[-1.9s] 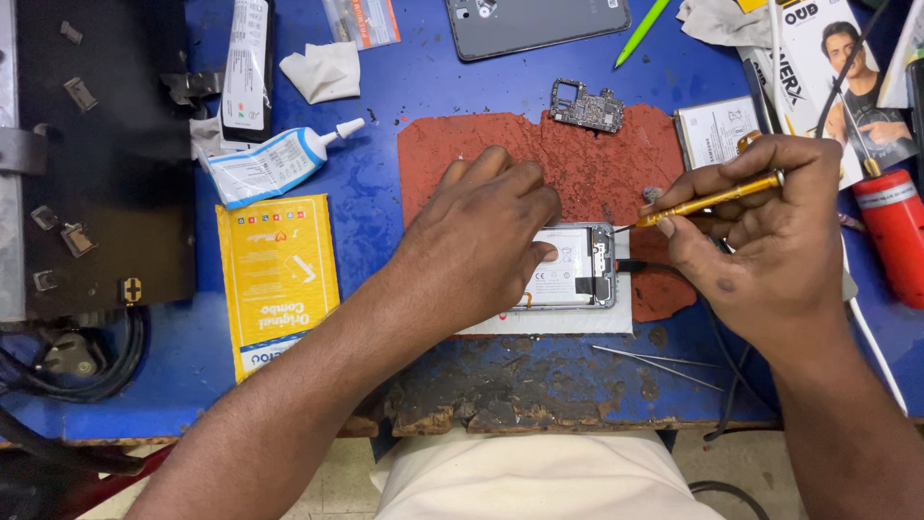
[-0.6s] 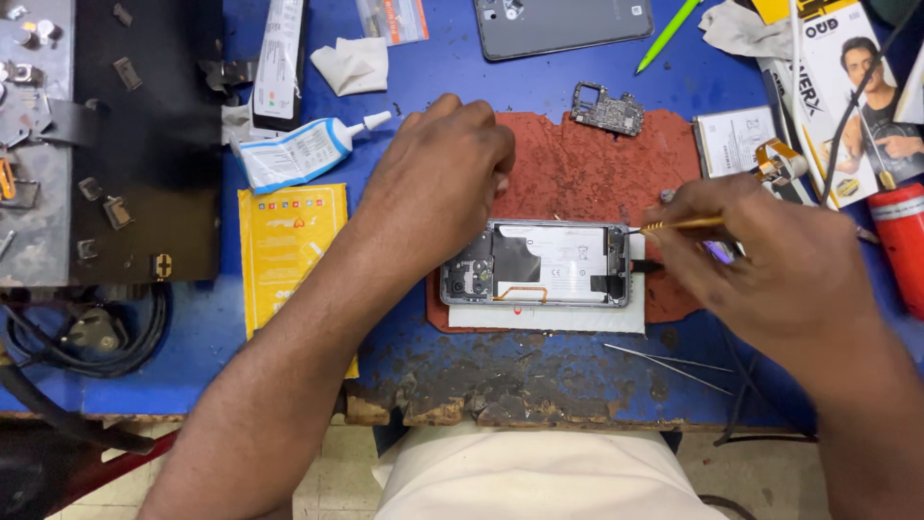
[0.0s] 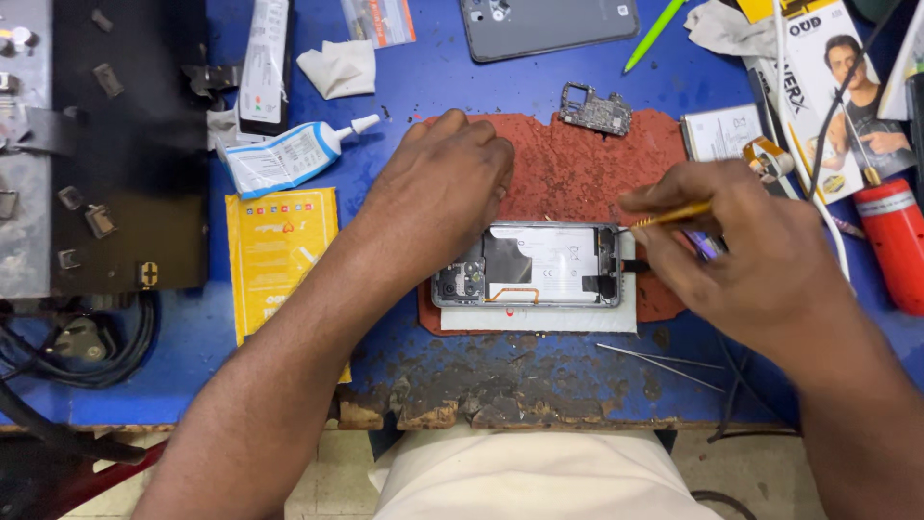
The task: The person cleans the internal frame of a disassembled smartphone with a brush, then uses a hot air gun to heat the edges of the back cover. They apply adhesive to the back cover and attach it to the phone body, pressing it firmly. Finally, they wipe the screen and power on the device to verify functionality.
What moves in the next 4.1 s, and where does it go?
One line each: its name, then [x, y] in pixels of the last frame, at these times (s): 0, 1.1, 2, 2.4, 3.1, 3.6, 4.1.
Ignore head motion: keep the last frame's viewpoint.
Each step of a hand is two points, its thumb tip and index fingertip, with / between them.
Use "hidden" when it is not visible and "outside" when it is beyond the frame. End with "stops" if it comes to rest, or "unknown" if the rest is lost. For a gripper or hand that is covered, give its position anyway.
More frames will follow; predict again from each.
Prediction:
gold precision screwdriver: [679, 215] [676, 223] [730, 251] [718, 254] [680, 315] [645, 310] [641, 308]
left hand: [494, 185]/[494, 183] [588, 239]/[602, 175] [588, 248]/[600, 162] [594, 256]/[609, 163] [552, 269]/[558, 219] [556, 278]/[557, 223] [490, 170]/[488, 169]
right hand: [643, 228]/[674, 206] [642, 240]/[669, 200] [681, 254]/[784, 221] [667, 257]/[741, 234] [650, 328]/[679, 307] [653, 338]/[668, 319] [649, 337]/[667, 307]

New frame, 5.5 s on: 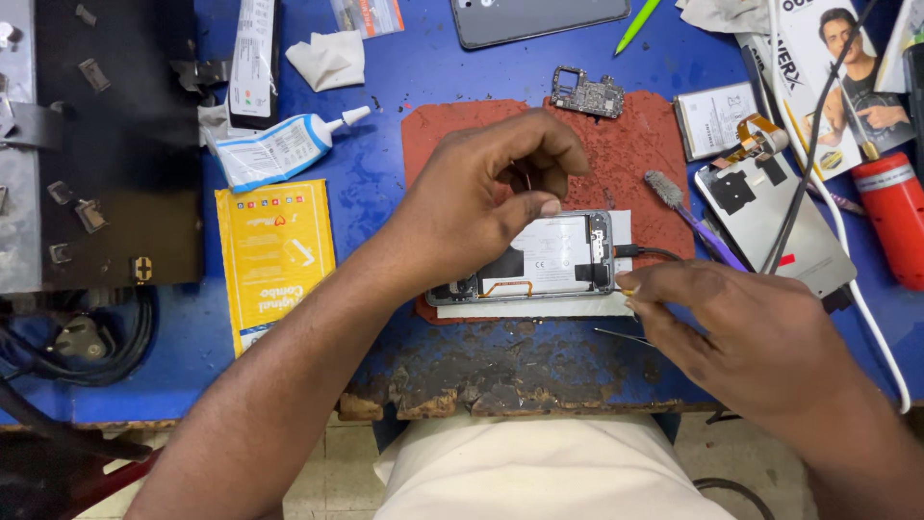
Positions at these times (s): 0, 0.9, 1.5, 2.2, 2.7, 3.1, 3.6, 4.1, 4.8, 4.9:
gold precision screwdriver: [630, 293] [700, 264] [677, 207] [656, 196] [651, 191] [665, 190] [664, 196] [636, 144] [597, 193] [597, 193]
dark grey phone back cover: [540, 14] [540, 14] [540, 14] [540, 14] [540, 14] [540, 14] [540, 14] [540, 14] outside outside
left hand: [558, 208]/[572, 171] [580, 231]/[592, 171] [554, 271]/[559, 207] [553, 271]/[556, 210] [552, 270]/[549, 213] [554, 267]/[551, 213] [551, 268]/[550, 211] [546, 192]/[540, 165] [445, 64]/[430, 21] [446, 71]/[420, 15]
right hand: [638, 311]/[652, 285] [666, 262]/[722, 258] [643, 219]/[687, 182] [622, 213]/[659, 169] [623, 210]/[652, 168] [620, 203]/[662, 169] [621, 209]/[648, 168] [645, 152]/[646, 142] [552, 40]/outside [548, 30]/outside

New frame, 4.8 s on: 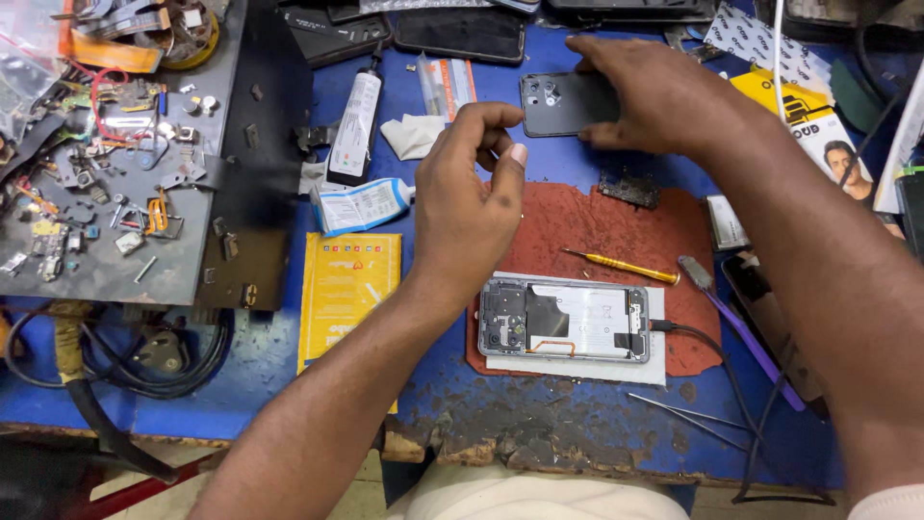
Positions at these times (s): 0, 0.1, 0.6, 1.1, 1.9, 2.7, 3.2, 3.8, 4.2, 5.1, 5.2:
dark grey phone back cover: [580, 104] [583, 93] [571, 154] [575, 233] [528, 280] [527, 280] [533, 278] [543, 270] [548, 264] [533, 259] [533, 254]
red rotary glue-removal tool: hidden hidden hidden outside [788, 235] [765, 253] [742, 269] [775, 271] [769, 274] [706, 308] [699, 319]
left hand: [518, 149]/[512, 119] [516, 154]/[501, 113] [519, 164]/[509, 64] [545, 195]/[563, 123] [556, 215]/[601, 209] [558, 219]/[599, 216] [558, 218]/[600, 214] [558, 202]/[607, 188] [558, 198]/[607, 182] [532, 171]/[579, 157] [527, 165]/[573, 152]
right hand: [590, 138]/[573, 38] [589, 130]/[585, 18] [822, 175]/[850, 126] [827, 280]/[873, 245] [747, 242]/[789, 190] [730, 268]/[759, 223] [719, 283]/[745, 244] [715, 286]/[773, 239] [720, 279]/[771, 242] [692, 318]/[711, 282] [688, 334]/[701, 291]

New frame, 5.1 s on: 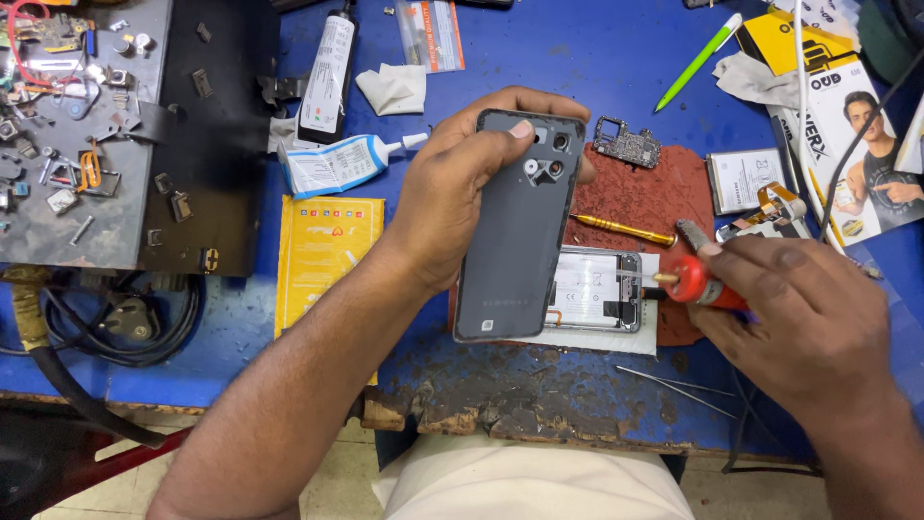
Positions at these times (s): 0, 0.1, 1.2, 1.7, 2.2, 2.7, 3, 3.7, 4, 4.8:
dark grey phone back cover: [518, 227] [518, 221] [490, 191] [488, 171] [529, 187] [531, 173] [530, 161] [478, 98] [471, 93] [538, 80]
red rotary glue-removal tool: [705, 285] [696, 296] [710, 316] [742, 310] [668, 260] [666, 262] [852, 220] [709, 303] [675, 301] [722, 295]
left hand: [525, 129]/[578, 114] [519, 121]/[572, 108] [426, 56]/[515, 52] [392, 43]/[484, 39] [439, 72]/[510, 35] [502, 111]/[580, 144] [452, 90]/[587, 134] [343, 41]/[514, 22] [324, 48]/[504, 16] [533, 222]/outside
right hand: [690, 296]/[714, 257] [684, 311]/[702, 267] [695, 333]/[713, 286] [699, 316]/[749, 276] [606, 266]/[635, 228] [626, 249]/[658, 221] [771, 216]/[835, 183] [663, 305]/[722, 255] [629, 309]/[686, 257] [677, 295]/[737, 251]

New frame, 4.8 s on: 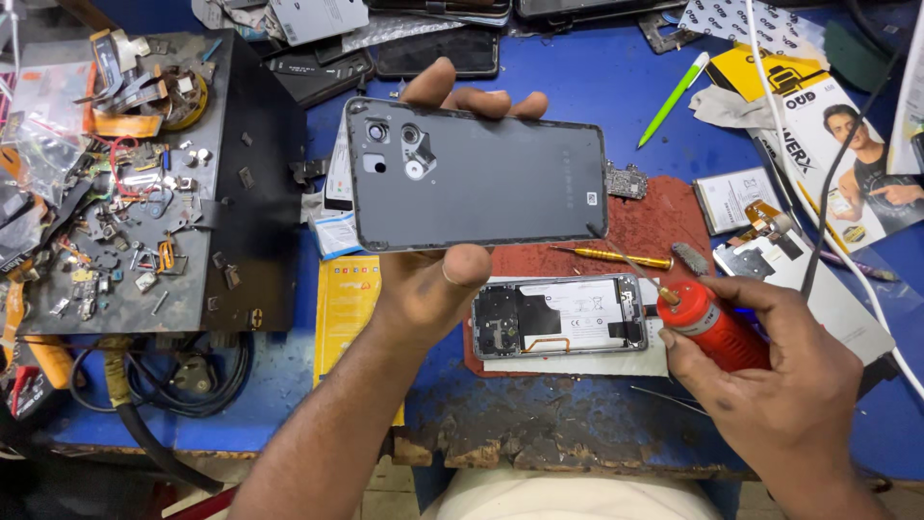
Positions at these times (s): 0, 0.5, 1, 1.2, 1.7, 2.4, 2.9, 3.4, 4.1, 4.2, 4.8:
dark grey phone back cover: [476, 178] [503, 189] [509, 196] [511, 198] [511, 212] [455, 171] [487, 160] [455, 171] [582, 319] [628, 348] [529, 423]
red rotary glue-removal tool: [715, 328] [688, 334] [665, 335] [656, 334] [677, 337] [621, 370] [608, 379] [848, 229] [838, 295] [837, 306] [837, 306]
left hand: [469, 284]/[445, 66] [498, 287]/[472, 86] [507, 293]/[482, 90] [510, 300]/[490, 93] [539, 311]/[509, 124] [552, 196]/[436, 160] [549, 177]/[500, 181] [414, 218]/[477, 24] [559, 319]/[617, 182] [636, 397]/[649, 217] [391, 181]/[383, 158]
right hand: [673, 331]/[721, 285] [652, 341]/[690, 287] [630, 346]/[665, 290] [621, 351]/[655, 291] [639, 347]/[677, 285] [590, 397]/[614, 329] [587, 411]/[596, 338] [802, 234]/[844, 206] [711, 335]/[744, 247] [645, 398]/[688, 270] [595, 476]/[587, 349]

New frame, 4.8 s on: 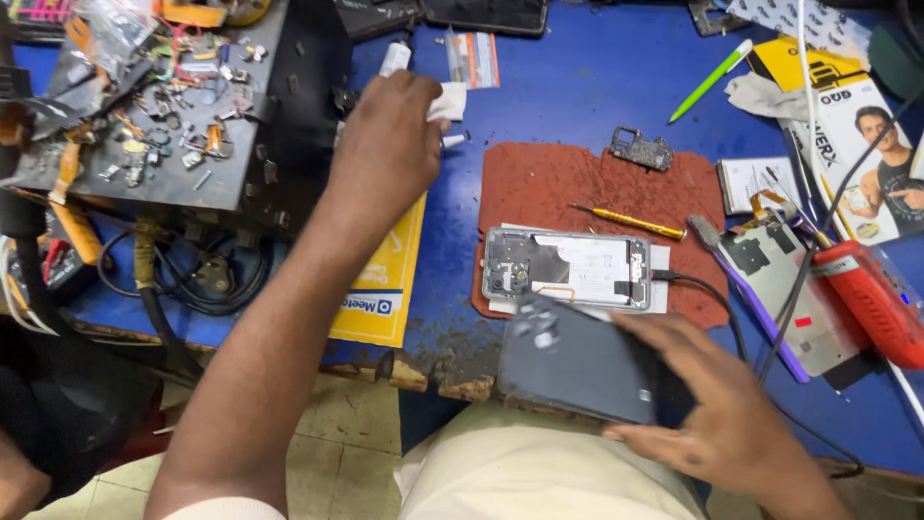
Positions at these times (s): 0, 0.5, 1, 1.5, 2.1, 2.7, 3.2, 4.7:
dark grey phone back cover: [577, 361] [544, 342] [559, 325] stops
opened smartphone body: [567, 269] [567, 269] [561, 242] [571, 239] stops
blue and white glue tube: [445, 142] [445, 142] [445, 142] [436, 151] [566, 290] [607, 351] [608, 365] [658, 308]
left hand: [445, 123]/[440, 97] [488, 247]/[492, 195] [510, 266]/[520, 168] [423, 168]/[443, 126] [564, 272]/[516, 241] [627, 395]/[614, 345] [595, 408]/[581, 358] [517, 378]/[509, 271]
right hand: [610, 439]/[619, 316] [584, 421]/[589, 306] [612, 386]/[612, 282] [626, 382]/[638, 286] [624, 359]/[636, 277] [625, 374]/[646, 291] [640, 388]/[646, 359] [685, 333]/[690, 303]

